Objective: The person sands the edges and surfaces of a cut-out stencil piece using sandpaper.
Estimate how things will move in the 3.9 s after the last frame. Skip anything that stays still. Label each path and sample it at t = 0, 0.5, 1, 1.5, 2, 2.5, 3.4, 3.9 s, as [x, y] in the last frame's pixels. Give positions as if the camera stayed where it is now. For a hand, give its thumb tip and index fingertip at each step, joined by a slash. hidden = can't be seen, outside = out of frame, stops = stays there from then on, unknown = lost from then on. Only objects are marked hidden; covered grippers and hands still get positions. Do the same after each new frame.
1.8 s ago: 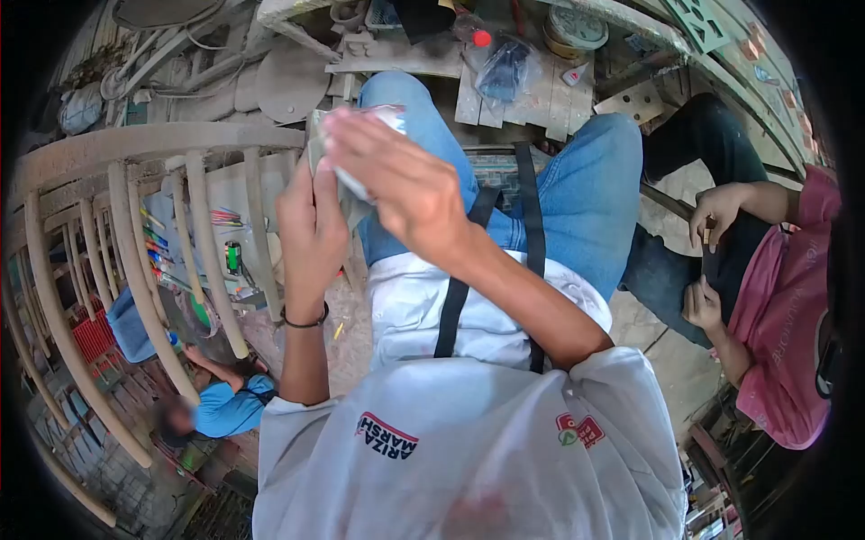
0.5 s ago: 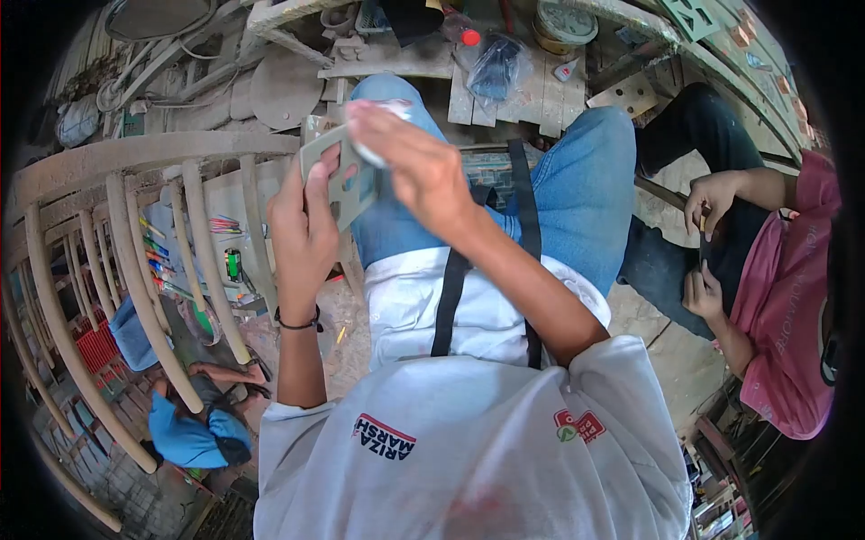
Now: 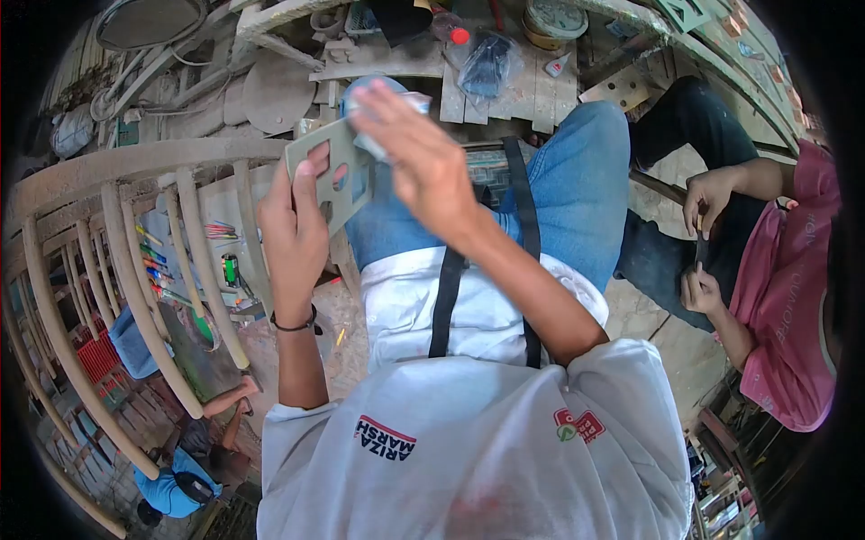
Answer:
grey-green cut-out stencil panel: [331, 173] [329, 182] [340, 175] [376, 212] [410, 214] [404, 217] [395, 222] [396, 209]
folded white-backed sandpaper: [388, 121] [345, 141] [413, 116] [437, 164] [449, 237] [471, 185] [446, 200] [473, 161]
left hand: [304, 165]/[316, 142] [305, 163]/[315, 155] [310, 174]/[322, 147] [374, 228]/[384, 191] [384, 255]/[410, 205] [379, 253]/[402, 203] [379, 248]/[400, 199] [376, 237]/[403, 195]
right hand: [400, 151]/[355, 112] [361, 170]/[316, 137] [422, 133]/[387, 106] [473, 182]/[419, 160] [494, 243]/[436, 234] [492, 206]/[446, 188] [482, 216]/[428, 208] [492, 178]/[467, 155]

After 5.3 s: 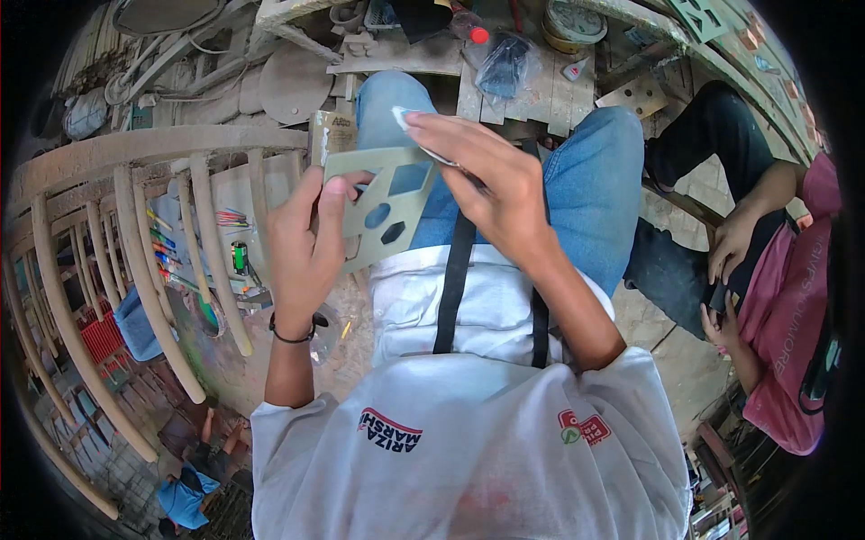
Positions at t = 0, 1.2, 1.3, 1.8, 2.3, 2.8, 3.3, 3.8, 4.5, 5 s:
grey-green cut-out stencil panel: [378, 202] [379, 192] [383, 197] [380, 183] [385, 203] [376, 188] [379, 190] [371, 186] [372, 180] [381, 184]
folded white-backed sandpaper: [423, 135] [402, 134] [389, 144] [411, 122] [386, 153] [449, 124] [430, 155] [419, 173] [403, 194] [436, 164]
left hand: [332, 179]/[346, 190] [355, 174]/[352, 159] [361, 166]/[341, 139] [366, 161]/[358, 145] [362, 172]/[357, 158] [340, 170]/[353, 158] [372, 222]/[366, 203] [368, 207]/[362, 191] [376, 209]/[350, 189] [380, 206]/[354, 188]
right hand: [445, 163]/[421, 124] [414, 175]/[372, 145] [424, 166]/[382, 127] [428, 160]/[386, 127] [418, 180]/[368, 153] [466, 143]/[446, 119] [449, 177]/[418, 159] [442, 200]/[406, 180] [431, 224]/[388, 204] [456, 190]/[421, 173]

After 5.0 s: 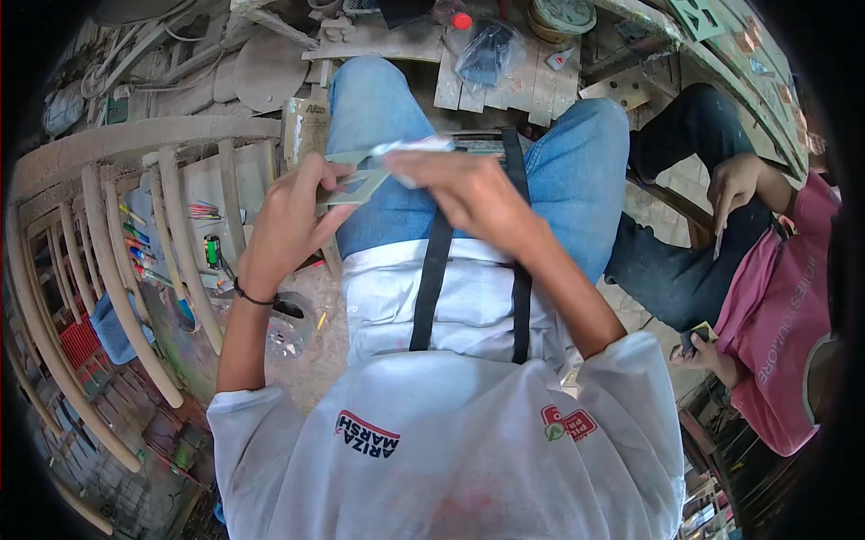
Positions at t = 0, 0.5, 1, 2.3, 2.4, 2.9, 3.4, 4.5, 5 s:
grey-green cut-out stencil panel: [351, 178] [350, 178] [341, 176] [343, 147] [352, 140] [364, 136] [348, 140] [351, 171] [335, 185]
folded white-backed sandpaper: [411, 157] [403, 159] [391, 178] [380, 136] [398, 128] [412, 121] [407, 127] [391, 108] [394, 140]
left hand: [351, 201]/[323, 182] [351, 202]/[323, 185] [343, 199]/[327, 177] [351, 152]/[344, 142] [354, 147]/[347, 140] [360, 144]/[348, 139] [341, 138]/[335, 137] [295, 173]/[303, 171] [303, 160]/[308, 168]
right hand: [432, 183]/[395, 166] [426, 186]/[391, 166] [419, 210]/[375, 192] [403, 172]/[369, 138] [411, 163]/[381, 123] [424, 156]/[388, 114] [419, 158]/[388, 126] [390, 149]/[383, 137] [397, 170]/[320, 149]

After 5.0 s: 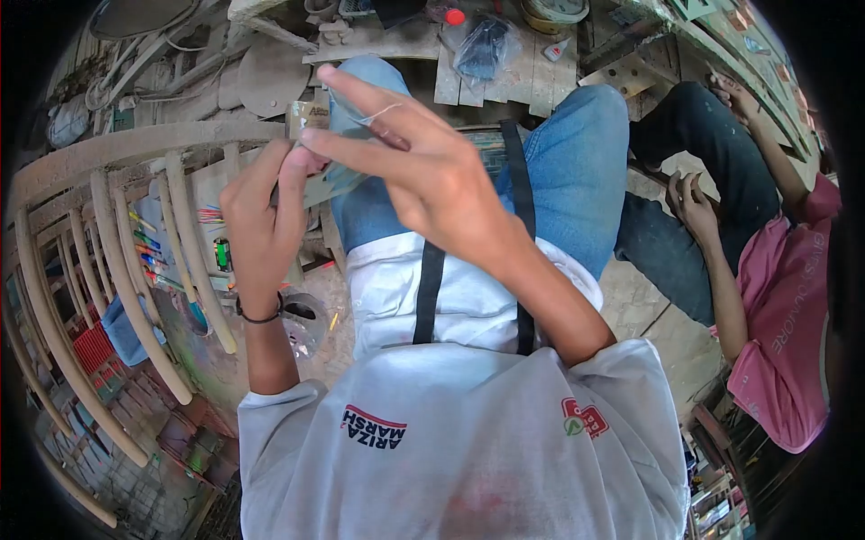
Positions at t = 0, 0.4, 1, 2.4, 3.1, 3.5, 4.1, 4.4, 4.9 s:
grey-green cut-out stencil panel: [330, 175] [325, 160] [321, 154] [322, 152] [328, 154] [330, 157] [334, 148] stops
folded white-backed sandpaper: [381, 127] [429, 108] [387, 95] [352, 86] [338, 82] [330, 85] [351, 79] [365, 84] [406, 76]
left hand: [298, 153]/[304, 160] [279, 149]/[297, 149] [291, 157]/[303, 135] [306, 146]/[312, 129] [317, 144]/[315, 121] [322, 139]/[324, 115] [319, 138]/[320, 117] [313, 137]/[319, 112] [312, 137]/[318, 110]
right hand: [388, 157]/[310, 138] [435, 134]/[386, 100] [398, 127]/[375, 94] [379, 125]/[336, 91] [363, 131]/[322, 93] [366, 131]/[323, 91] [373, 126]/[342, 95] [384, 126]/[349, 93] [424, 111]/[391, 73]

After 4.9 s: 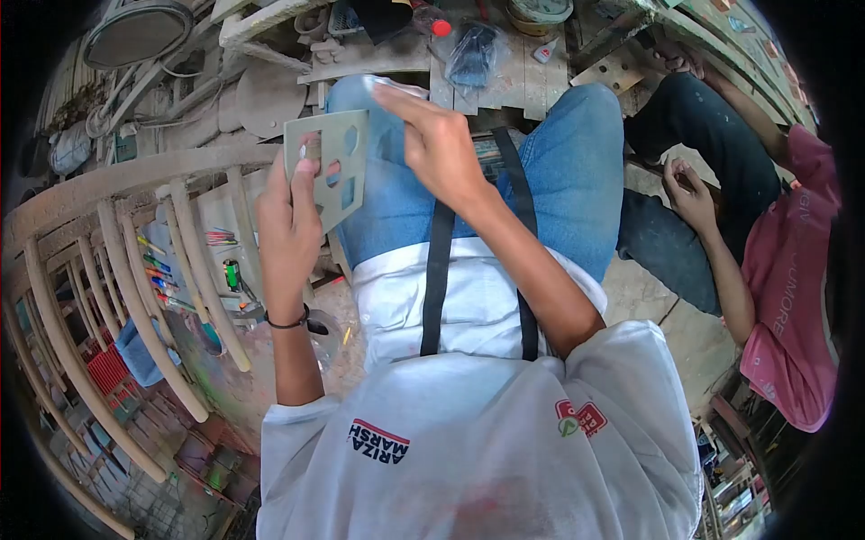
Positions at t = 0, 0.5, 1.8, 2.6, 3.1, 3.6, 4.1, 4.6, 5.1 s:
grey-green cut-out stencil panel: [326, 165] [312, 173] [342, 184] [334, 193] [338, 190] [341, 186] [346, 185] [344, 173] [345, 169]
folded white-backed sandpaper: [395, 93] [399, 113] [381, 145] [364, 158] [383, 151] [393, 143] [393, 145] [362, 193] [363, 183]
left hand: [308, 161]/[312, 134] [280, 212]/[291, 181] [348, 193]/[319, 177] [352, 194]/[327, 162] [351, 200]/[329, 167] [353, 196]/[335, 167] [359, 195]/[336, 158] [350, 200]/[344, 146] [356, 192]/[343, 146]
right hand: [415, 126]/[379, 91] [421, 129]/[391, 109] [417, 162]/[365, 147] [410, 177]/[352, 164] [422, 174]/[366, 160] [426, 166]/[375, 150] [428, 165]/[376, 149] [423, 202]/[350, 192] [421, 198]/[354, 186]

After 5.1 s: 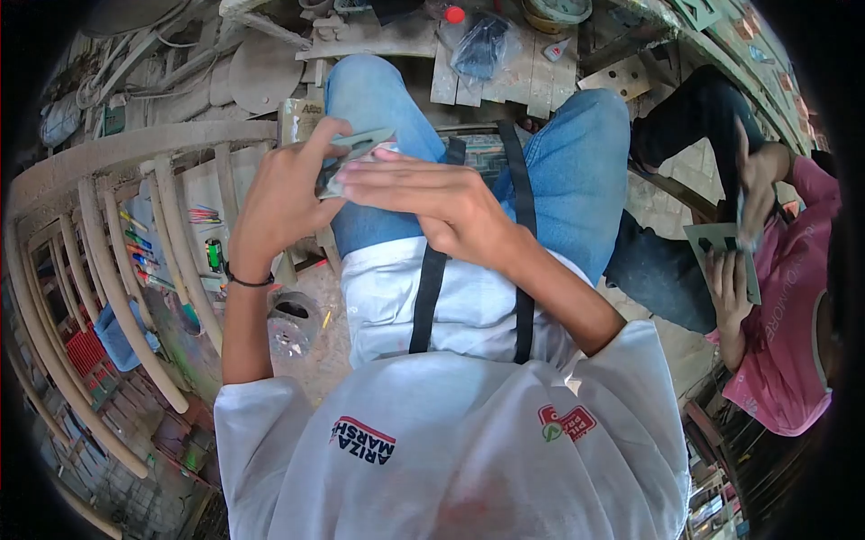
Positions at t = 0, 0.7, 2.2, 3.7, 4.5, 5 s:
grey-green cut-out stencil panel: [345, 155] [342, 162] [340, 180] [341, 163] [340, 169] [334, 160]
folded white-backed sandpaper: [365, 173] [394, 135] [389, 109] [420, 98] [360, 111] [355, 115]
left hand: [355, 181]/[345, 130] [358, 173]/[336, 135] [312, 182]/[309, 174] [294, 122]/[312, 161] [314, 137]/[320, 144] [325, 160]/[326, 137]
right hand: [425, 193]/[356, 177] [425, 161]/[366, 134] [391, 149]/[380, 140] [418, 139]/[389, 102] [378, 155]/[340, 120] [379, 148]/[344, 111]

